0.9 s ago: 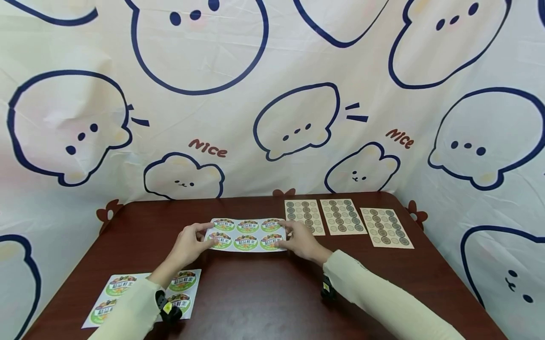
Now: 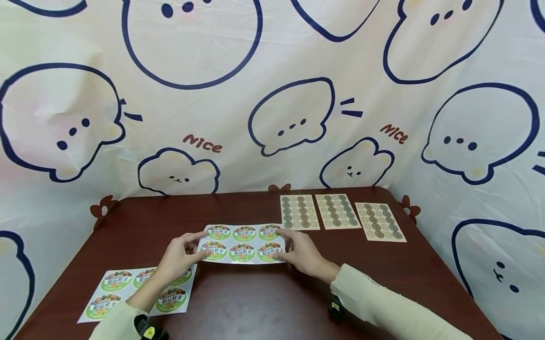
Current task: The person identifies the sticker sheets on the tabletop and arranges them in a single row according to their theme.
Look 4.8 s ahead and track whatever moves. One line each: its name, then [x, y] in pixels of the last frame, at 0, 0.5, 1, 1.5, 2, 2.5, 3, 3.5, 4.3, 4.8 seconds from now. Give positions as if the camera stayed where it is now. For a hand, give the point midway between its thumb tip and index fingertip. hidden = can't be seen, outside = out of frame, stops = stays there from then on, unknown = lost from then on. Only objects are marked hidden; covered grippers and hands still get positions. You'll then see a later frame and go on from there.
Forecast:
white sheet of round green stickers: [243, 244] [241, 252] [242, 259] [243, 267] [242, 276] [239, 279] [236, 282] [234, 281] stops
left hand: [204, 242] [200, 251] [202, 259] [202, 267] [201, 276] [198, 280] [196, 285] [196, 284] [194, 279] [194, 278]
right hand: [268, 242] [267, 251] [268, 258] [269, 264] [268, 272] [267, 278] [265, 281] [263, 281] [262, 277] [262, 276]

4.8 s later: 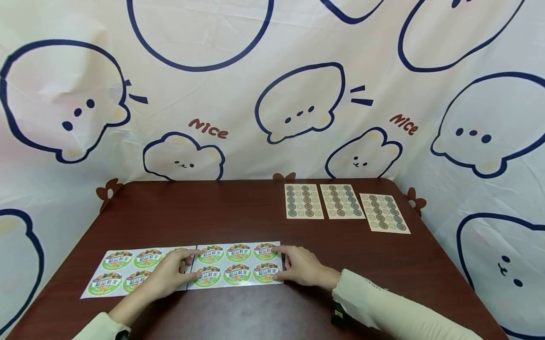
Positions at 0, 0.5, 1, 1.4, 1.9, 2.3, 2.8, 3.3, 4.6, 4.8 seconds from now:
left hand: [198, 263] [199, 263] [198, 263] [198, 264] [199, 264] [199, 265] [196, 264] [198, 253] [233, 230] [239, 223]
right hand: [265, 263] [265, 264] [265, 264] [265, 264] [266, 264] [265, 263] [266, 263] [265, 262] [287, 231] [291, 225]

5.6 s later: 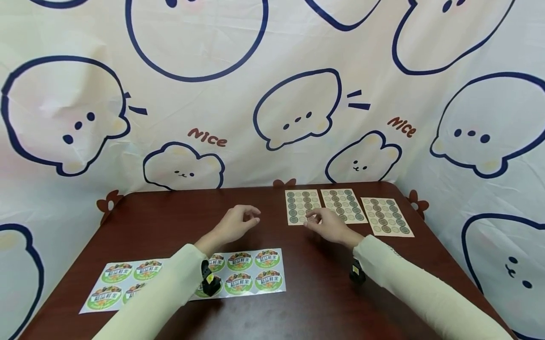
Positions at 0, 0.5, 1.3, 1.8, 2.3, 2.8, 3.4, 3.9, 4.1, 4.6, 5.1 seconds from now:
left hand: [255, 217] [266, 218] [273, 212] [278, 207] [281, 212] [281, 212] [285, 214] stops
right hand: [300, 220] [305, 217] [312, 210] [313, 208] [313, 210] stops

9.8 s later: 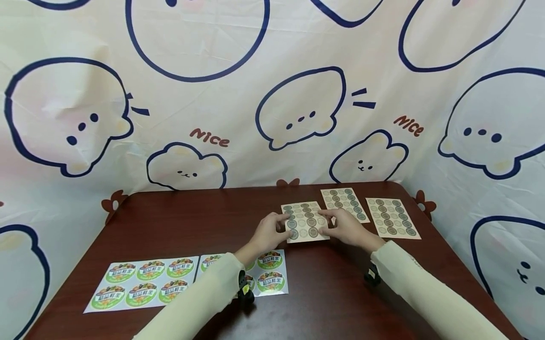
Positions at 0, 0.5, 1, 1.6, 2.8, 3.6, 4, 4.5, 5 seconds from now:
tan sheet of small round stickers: [304, 222] [305, 226] [307, 232] [309, 243] [311, 259] [311, 267] stops
left hand: [286, 223] [287, 228] [289, 235] [290, 246] [291, 263] [290, 270] [289, 273] stops
right hand: [312, 221] [314, 227] [316, 234] [319, 244] [321, 263] [320, 270] [319, 273] stops

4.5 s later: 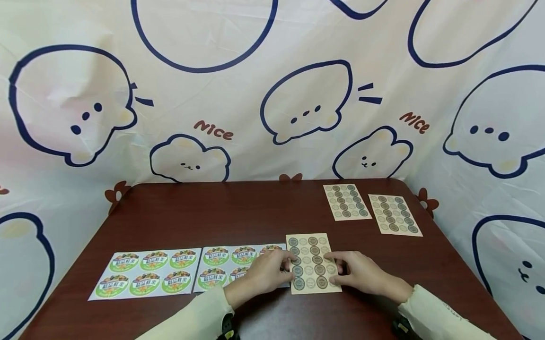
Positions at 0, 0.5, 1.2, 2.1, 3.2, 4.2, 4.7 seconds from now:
left hand: [290, 269] [290, 270] [289, 270] [289, 270] [290, 264] [294, 233] [295, 226]
right hand: [319, 268] [319, 269] [319, 269] [319, 269] [320, 267] [333, 232] [338, 225]

